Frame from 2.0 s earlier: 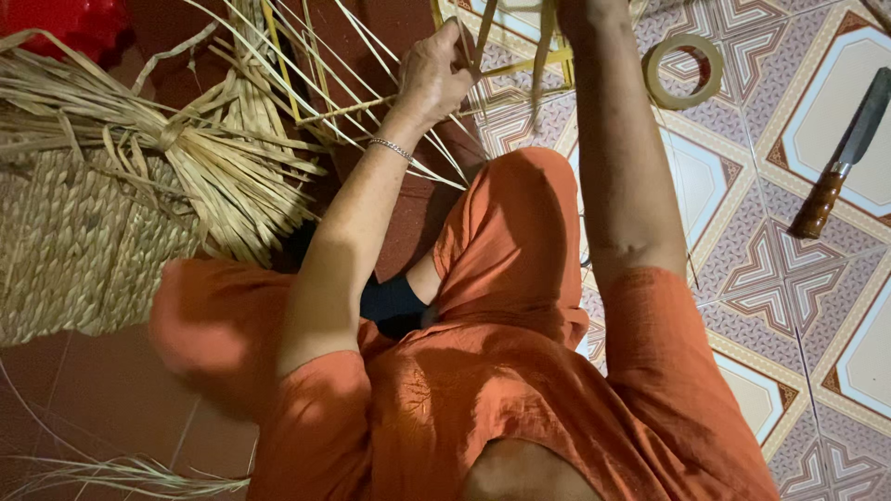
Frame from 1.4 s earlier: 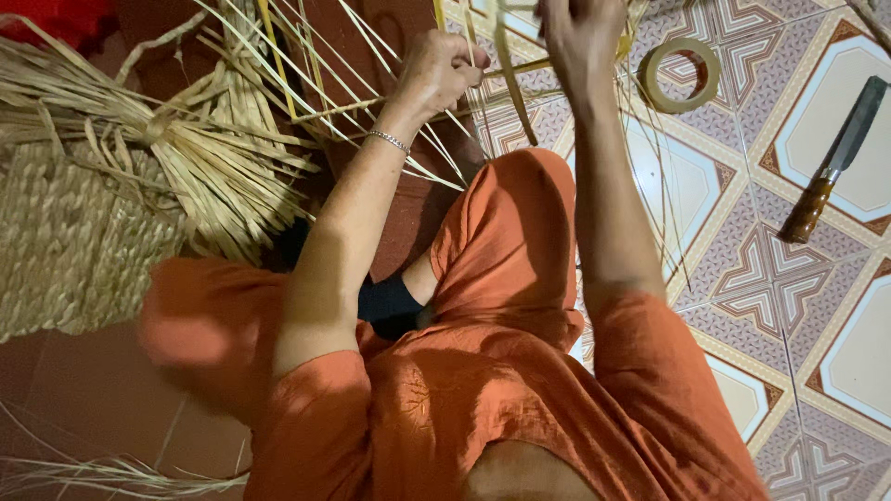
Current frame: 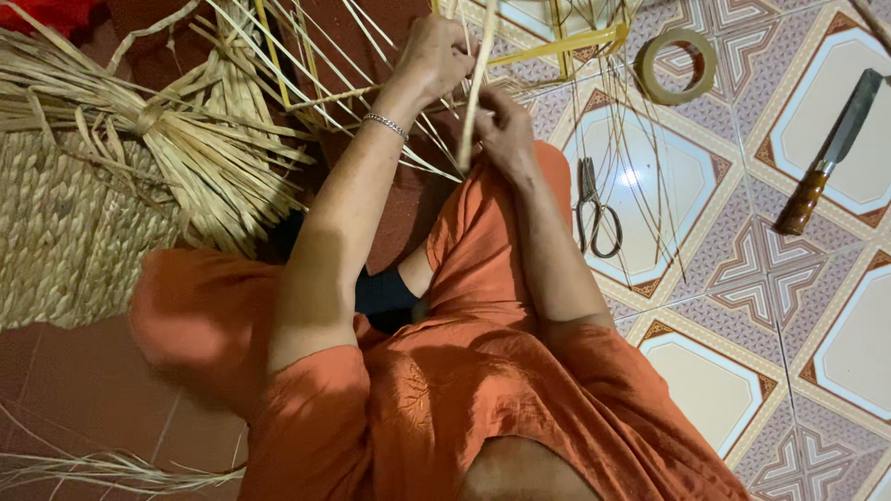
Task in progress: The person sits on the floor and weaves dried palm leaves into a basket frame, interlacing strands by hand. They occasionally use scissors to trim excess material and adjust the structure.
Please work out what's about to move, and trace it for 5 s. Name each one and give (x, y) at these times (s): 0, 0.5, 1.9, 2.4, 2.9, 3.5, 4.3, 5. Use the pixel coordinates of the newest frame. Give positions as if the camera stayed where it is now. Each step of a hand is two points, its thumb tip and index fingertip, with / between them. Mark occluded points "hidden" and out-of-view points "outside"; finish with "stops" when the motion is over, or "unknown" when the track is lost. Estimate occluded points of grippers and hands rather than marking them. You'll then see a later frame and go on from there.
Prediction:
flat dried palm leaf strip: (482, 63) (481, 91) (482, 130) (491, 73) (499, 17) (502, 98) (500, 48) (483, 115)
thin pale reed strand: (466, 56) (467, 59) (465, 60) (465, 67) (464, 71) (464, 56) (458, 74) (465, 60)
left hand: (473, 62)/(475, 59) (472, 65)/(467, 69) (465, 67)/(477, 48) (470, 73)/(468, 60) (462, 81)/(473, 79) (468, 82)/(477, 44) (479, 81)/(477, 75) (452, 64)/(456, 57)
right hand: (475, 94)/(474, 90) (466, 97)/(484, 86) (481, 130)/(472, 146) unknown

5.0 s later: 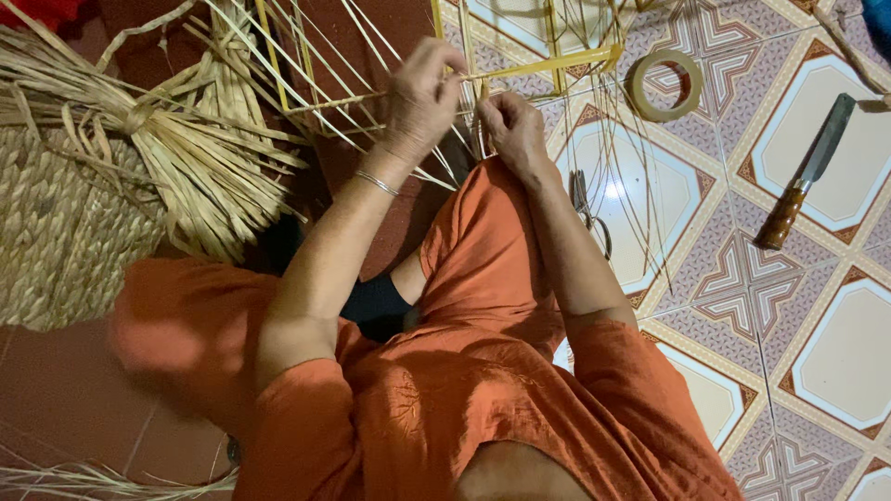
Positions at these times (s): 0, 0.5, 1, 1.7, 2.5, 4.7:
flat dried palm leaf strip: (483, 118) (550, 65) (489, 31) (498, 120) (507, 116) (524, 109)
thin pale reed strand: (468, 63) (481, 91) (475, 94) hidden hidden hidden
thin pale reed strand: hidden hidden hidden hidden (655, 166) (489, 81)
left hand: (454, 66)/(459, 59) (482, 72)/(488, 58) (472, 77)/(483, 69) (490, 67)/(500, 56) (492, 76)/(501, 72) (502, 18)/(495, 39)
right hand: (485, 104)/(490, 117) (577, 43)/(564, 65) outside/(554, 14) (535, 135)/(537, 135) (666, 184)/(669, 183) (543, 121)/(541, 132)

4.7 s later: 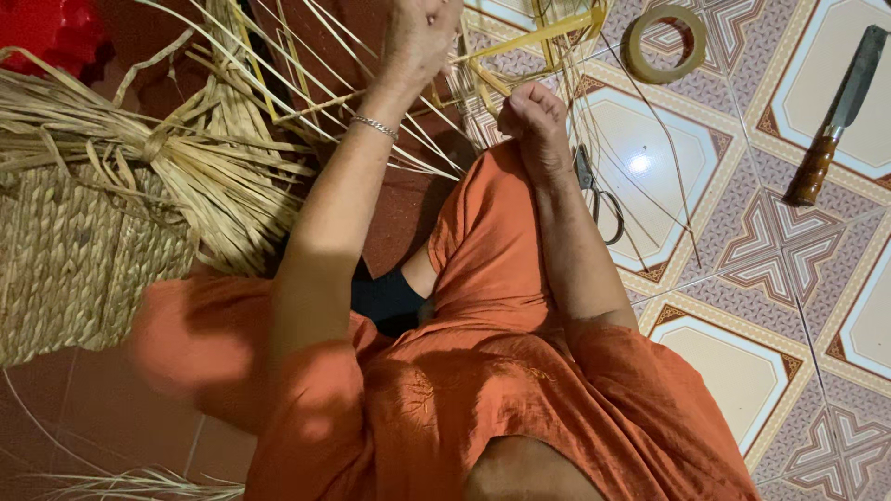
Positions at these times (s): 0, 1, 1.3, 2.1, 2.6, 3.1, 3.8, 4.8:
flat dried palm leaf strip: (494, 86) (559, 58) (481, 10) (477, 85) (470, 77) (471, 75) (502, 53) (483, 13)
thin pale reed strand: (457, 63) (470, 63) (468, 59) (465, 47) (459, 35) (461, 44) (465, 40) (473, 44)
left hand: outside/(455, 19) (461, 51)/(461, 20) (472, 50)/(473, 28) (471, 49)/(471, 49) (469, 50)/(473, 47) (467, 34)/(456, 57) (474, 74)/(473, 45) (478, 63)/(490, 53)
right hand: (517, 95)/(517, 107) outside outside (479, 94)/(486, 93) (464, 83)/(468, 82) (488, 69)/(486, 76) (516, 52)/(532, 49) outside

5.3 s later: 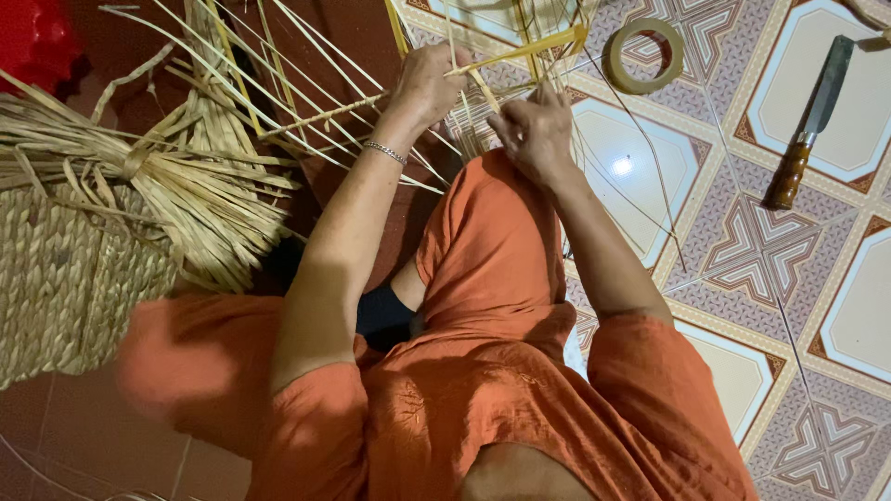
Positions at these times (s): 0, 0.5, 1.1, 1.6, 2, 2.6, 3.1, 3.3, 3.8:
flat dried palm leaf strip: (487, 95) (533, 56) (483, 55) (472, 79) (479, 59) (477, 73) (477, 73) (487, 76) (496, 105)
left hand: (463, 79)/(472, 73) (466, 85)/(471, 57) (466, 73)/(475, 66) (458, 54)/(467, 45) (442, 96)/(439, 75) outside outside (501, 425)/(545, 439) (472, 54)/(477, 49)
right hand: (489, 119)/(502, 114) outside (515, 60)/(507, 58) (487, 77)/(486, 62) (480, 83)/(484, 94) (480, 84)/(487, 94) (479, 86)/(483, 94) (486, 88)/(490, 95) (584, 120)/(585, 116)

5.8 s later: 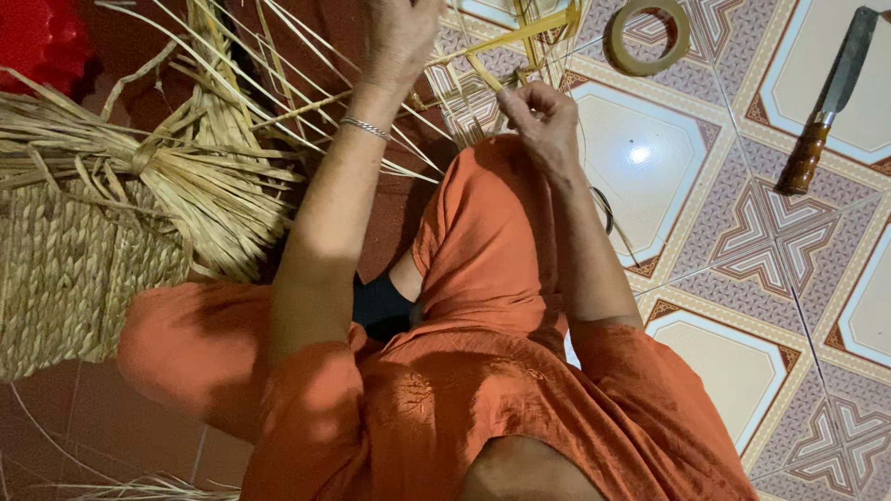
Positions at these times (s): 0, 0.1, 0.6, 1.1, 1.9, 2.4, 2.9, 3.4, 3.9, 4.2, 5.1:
flat dried palm leaf strip: (494, 84) (498, 80) (527, 63) (501, 42) (486, 79) (475, 80) (480, 75) (498, 46) (497, 56) (496, 62) outside
thin pale reed strand: (448, 67) (454, 66) (469, 60) (466, 67) (466, 37) (464, 33) (468, 33) (466, 33) (470, 30) stops
left hand: outside outside/(448, 12) (464, 35)/(459, 18) (469, 47)/(463, 7) (480, 45)/(472, 49) (472, 47)/(474, 46) (463, 62)/(477, 21) (474, 61)/(471, 26) (476, 59)/(480, 55) (475, 63)/(476, 62) (479, 65)/(485, 44)
right hand: (505, 95)/(506, 107) (513, 92)/(513, 105) (536, 42)/(517, 43) outside (495, 98)/(496, 98) (482, 87)/(485, 86) (487, 82)/(490, 87) (522, 39)/(529, 39) unknown

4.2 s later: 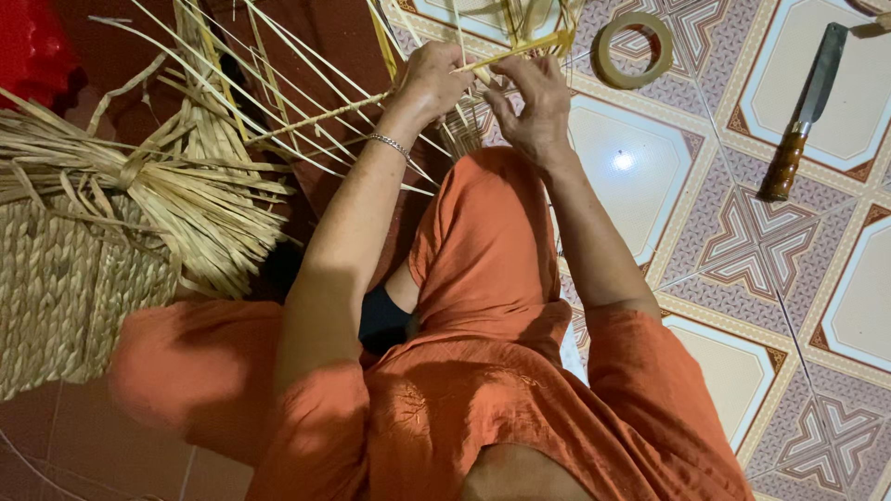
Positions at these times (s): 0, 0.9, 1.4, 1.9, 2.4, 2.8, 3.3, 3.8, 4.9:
flat dried palm leaf strip: (487, 81) (503, 18) (494, 89) (492, 94) (500, 112) (500, 112) (503, 110) (489, 94) (486, 99)
thin pale reed strand: hidden hidden hidden hidden (558, 109) (574, 116) (502, 90) (440, 70) hidden
left hand: (466, 80)/(467, 79) (471, 82)/(475, 62) (465, 83)/(464, 64) (468, 64)/(484, 52) (464, 71)/(474, 67) (463, 72)/(472, 64) (508, 75)/(511, 76) (399, 9)/(413, 14) unknown
right hand: (491, 88)/(501, 72) (504, 18)/outside (493, 101)/(506, 99) (498, 113)/(502, 118) (571, 127)/(574, 125) (589, 106)/(593, 109) (513, 126)/(515, 130) (492, 125)/(496, 138) (490, 121)/(497, 114)

